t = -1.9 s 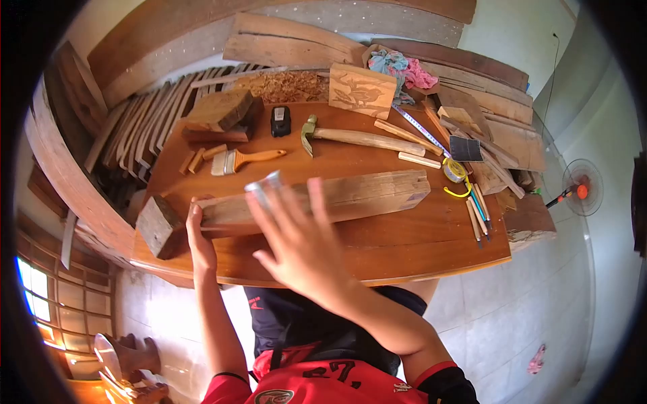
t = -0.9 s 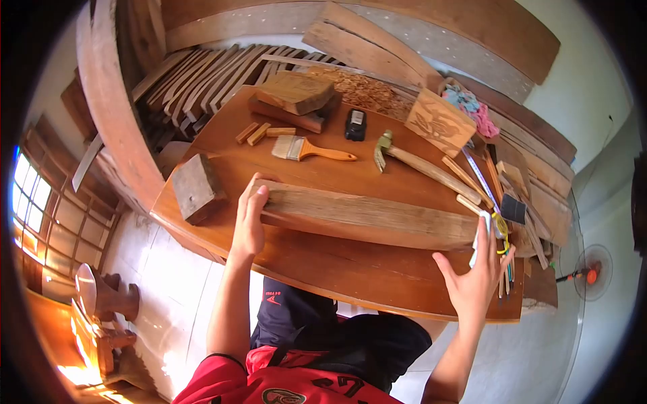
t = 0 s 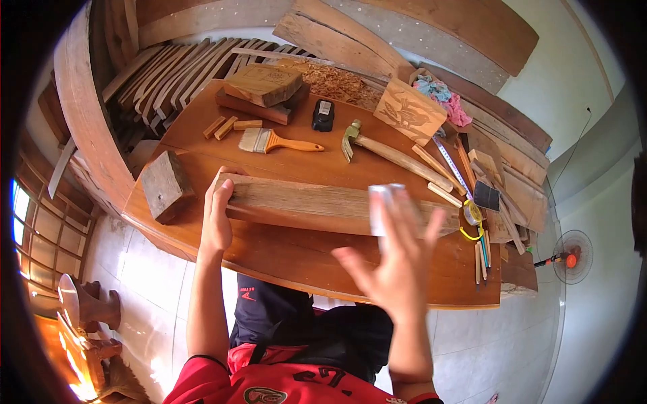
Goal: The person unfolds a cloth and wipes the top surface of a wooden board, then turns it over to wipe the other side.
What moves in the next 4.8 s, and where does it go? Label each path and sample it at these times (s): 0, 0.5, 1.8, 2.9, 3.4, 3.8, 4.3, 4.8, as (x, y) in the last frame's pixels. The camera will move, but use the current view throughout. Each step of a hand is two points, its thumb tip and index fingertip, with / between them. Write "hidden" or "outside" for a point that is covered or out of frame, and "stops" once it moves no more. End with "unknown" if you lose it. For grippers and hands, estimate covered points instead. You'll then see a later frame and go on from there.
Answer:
long wooden board: (346, 208) (338, 207) (343, 209) (341, 211) (341, 209) (345, 209) (347, 213) (332, 210)
small white cloth: (388, 208) (425, 212) (444, 221) (301, 196) (364, 207) (424, 218) (283, 192) (393, 215)
left hand: (226, 181)/(244, 181) (226, 181)/(243, 180) (223, 179)/(239, 177) (211, 179)/(231, 171) (219, 179)/(238, 174) (219, 179)/(236, 176) (211, 180)/(232, 172) (227, 185)/(244, 180)
right hand: (338, 250)/(382, 192) (372, 243)/(414, 197) (394, 240)/(432, 199) (269, 261)/(298, 195) (311, 258)/(358, 195) (370, 246)/(412, 196) (237, 266)/(273, 187) (333, 250)/(386, 193)

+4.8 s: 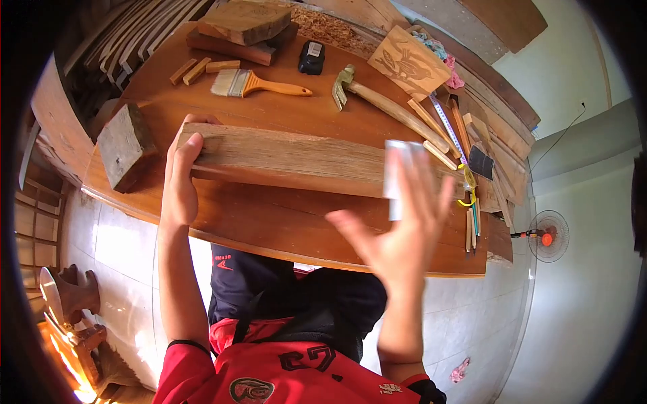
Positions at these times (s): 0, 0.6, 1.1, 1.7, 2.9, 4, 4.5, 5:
long wooden board: (328, 165) (328, 165) (338, 165) (340, 165) (336, 165) (337, 175) (343, 163) (331, 169)
small white cloth: (405, 176) (455, 188) (301, 146) (333, 144) (324, 162) (316, 176) (421, 175) (435, 190)
left hand: (194, 135)/(217, 129) (194, 139)/(215, 131) (188, 130)/(213, 127) (189, 131)/(212, 124) (180, 134)/(215, 127) (182, 148)/(203, 136) (189, 132)/(205, 121) (146, 170)/(199, 128)
right hand: (330, 215)/(397, 149) (397, 203)/(450, 164) (258, 227)/(292, 139) (267, 215)/(328, 126) (280, 218)/(311, 144) (279, 232)/(298, 167) (349, 198)/(411, 153) (376, 210)/(420, 165)

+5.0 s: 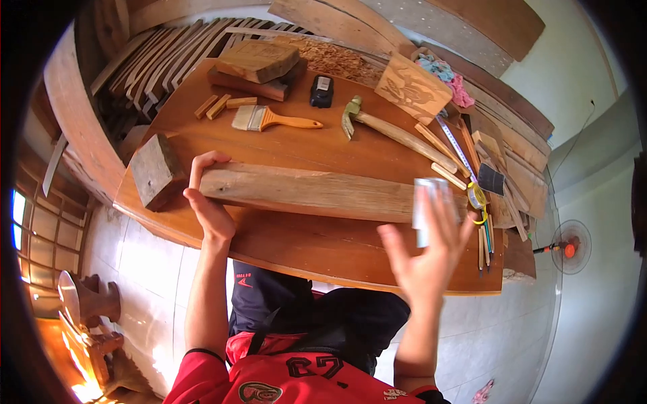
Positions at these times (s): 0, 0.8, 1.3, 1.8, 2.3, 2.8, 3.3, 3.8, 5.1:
small white cloth: (432, 208) (375, 196) (305, 172) (440, 203) (245, 168) (430, 194) (317, 180) (288, 170) (384, 189)
left hand: (178, 192)/(222, 160) (192, 172)/(219, 163) (207, 161)/(231, 153) (209, 160)/(236, 156) (205, 162)/(232, 156) (204, 160)/(230, 154) (199, 163)/(228, 153) stops
right hand: (377, 229)/(416, 186) (332, 237)/(362, 184) (251, 226)/(297, 157) (385, 220)/(430, 179) (205, 236)/(229, 158) (365, 226)/(417, 177) (275, 240)/(302, 173) (248, 229)/(277, 162) (344, 226)/(372, 177)

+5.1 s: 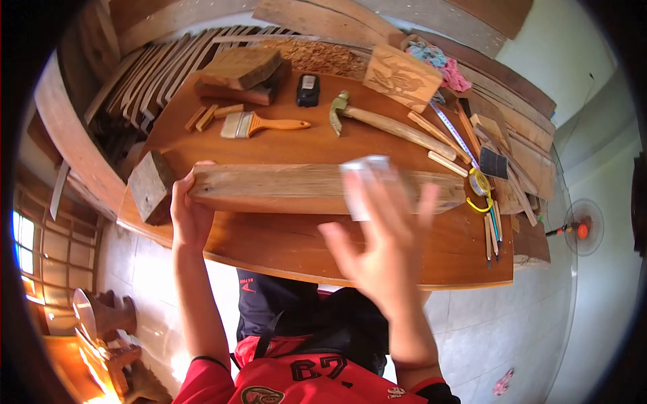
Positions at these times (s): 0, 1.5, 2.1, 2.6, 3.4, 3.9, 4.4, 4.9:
long wooden board: (332, 189) (337, 188) (336, 187) (331, 190) (325, 187) (327, 185) (317, 188) (330, 186)
small white cloth: (367, 185) (226, 181) (395, 177) (338, 170) (326, 184) (320, 171) (436, 195) (231, 174)
right hand: (330, 226)/(352, 173) (203, 247)/(207, 182) (338, 212)/(383, 161) (299, 232)/(321, 168) (289, 244)/(310, 176) (280, 229)/(305, 163) (386, 218)/(417, 172) (212, 251)/(217, 178)

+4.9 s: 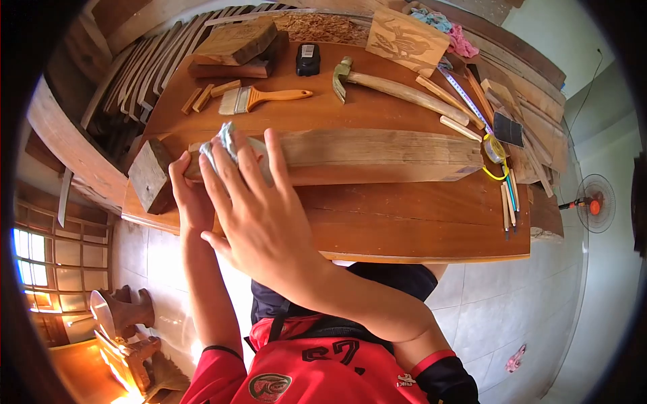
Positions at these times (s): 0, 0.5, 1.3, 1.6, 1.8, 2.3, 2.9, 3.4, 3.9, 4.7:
small white cloth: (227, 149) (466, 162) (433, 156) (418, 154) (410, 153) (394, 151) (374, 151) (355, 151) (336, 151) (306, 151)
right hand: (214, 233)/(212, 155) (413, 201)/(459, 147) (367, 209)/(421, 139) (352, 211)/(403, 140) (343, 213)/(393, 140) (330, 216)/(376, 138) (313, 221)/(354, 140) unknown

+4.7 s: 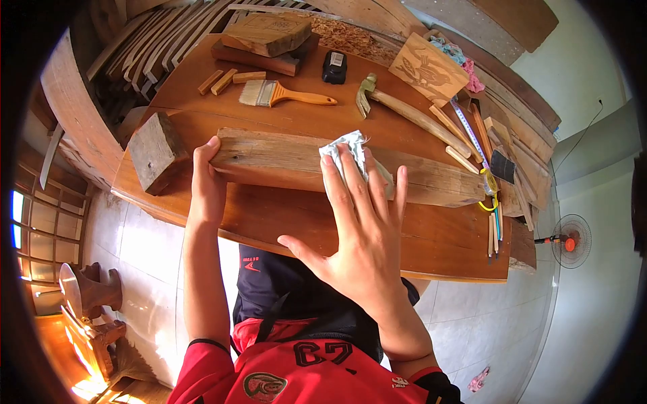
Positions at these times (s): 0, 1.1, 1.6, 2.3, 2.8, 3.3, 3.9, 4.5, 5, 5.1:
small white cloth: (350, 162) (280, 152) (252, 149) (275, 150) (312, 155) (335, 157) (358, 159) (383, 165) (406, 169) (410, 170)
left hand: (205, 137)/(233, 132) (206, 137)/(246, 134) (208, 138)/(250, 140) (208, 137)/(248, 133) (204, 137)/(233, 131) (206, 137)/(232, 131) (205, 137)/(233, 130) (205, 136)/(233, 130) (204, 136)/(226, 131) (203, 136)/(226, 130)
right hand: (285, 237)/(328, 153) (230, 242)/(254, 148) (213, 240)/(228, 150) (233, 238)/(249, 147) (260, 238)/(287, 150) (280, 237)/(311, 152) (304, 230)/(340, 151) (325, 226)/(367, 152) (346, 222)/(391, 153) (348, 222)/(393, 153)

